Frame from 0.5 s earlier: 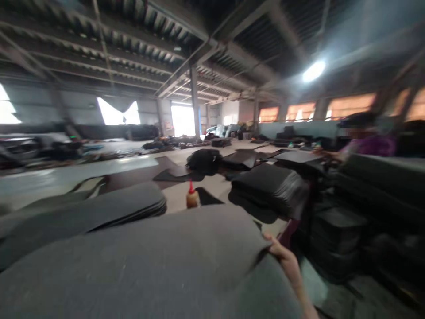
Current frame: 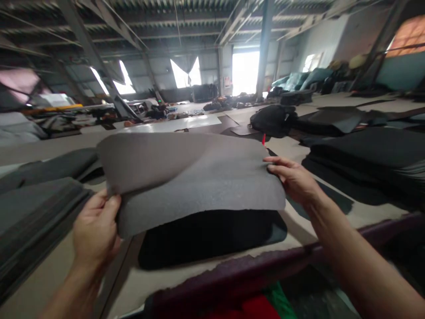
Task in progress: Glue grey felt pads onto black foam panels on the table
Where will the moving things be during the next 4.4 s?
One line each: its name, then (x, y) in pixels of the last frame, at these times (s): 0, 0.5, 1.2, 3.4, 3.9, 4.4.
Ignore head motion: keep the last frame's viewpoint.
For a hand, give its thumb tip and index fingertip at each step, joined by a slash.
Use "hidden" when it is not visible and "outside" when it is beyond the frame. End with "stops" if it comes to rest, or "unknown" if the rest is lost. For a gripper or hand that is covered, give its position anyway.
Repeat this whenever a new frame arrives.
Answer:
grey felt pad: (193, 180) (208, 218) (206, 221) (223, 220) stops
left hand: (124, 194)/(122, 183) (146, 221)/(144, 214) (153, 222)/(147, 219) (144, 235)/(143, 226) (145, 237)/(145, 226) (140, 237)/(142, 226)
right hand: (270, 167)/(265, 161) (266, 193)/(265, 187) (265, 200)/(264, 192) unknown

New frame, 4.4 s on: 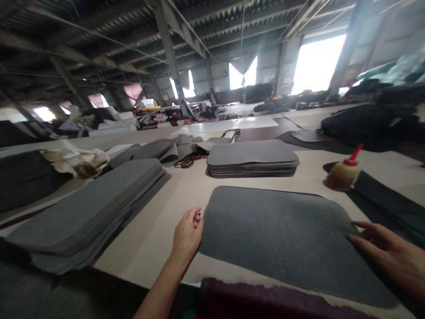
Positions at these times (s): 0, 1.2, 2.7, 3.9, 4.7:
grey felt pad: (279, 236) (264, 227) (266, 232) (262, 231) (262, 229)
left hand: (199, 220)/(200, 211) (290, 283)/(296, 262) (255, 216)/(255, 197) (227, 206)/(221, 191) (225, 205)/(220, 192)
right hand: (349, 233)/(353, 228) (327, 196)/(328, 196) (298, 219)/(294, 210) unknown

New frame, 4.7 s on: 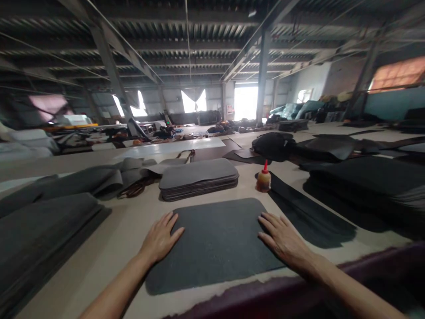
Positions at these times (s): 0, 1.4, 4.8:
grey felt pad: (216, 241) (200, 161) hidden
left hand: (180, 228)/(175, 216) (136, 189)/(144, 191) unknown
right hand: (260, 232)/(257, 219) (242, 163)/(244, 164) (261, 223)/(264, 222)

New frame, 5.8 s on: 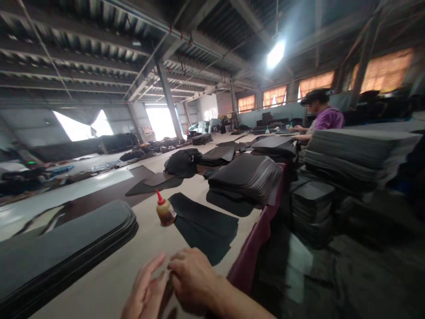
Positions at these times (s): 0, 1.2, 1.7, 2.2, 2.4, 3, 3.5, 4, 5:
left hand: (172, 258)/(171, 247) (273, 267)/(275, 253) (279, 270)/(278, 256) (280, 271)/(278, 258) (280, 270)/(277, 258) (280, 270)/(278, 259) (274, 266)/(275, 256) stops
right hand: (175, 273)/(174, 273) (241, 182)/(240, 181) (241, 182)/(240, 181) (239, 183)/(239, 181) (239, 181)/(239, 181) (238, 175)/(245, 181) (247, 184)/(241, 177) (246, 179)/(242, 177) (246, 183)/(240, 180)

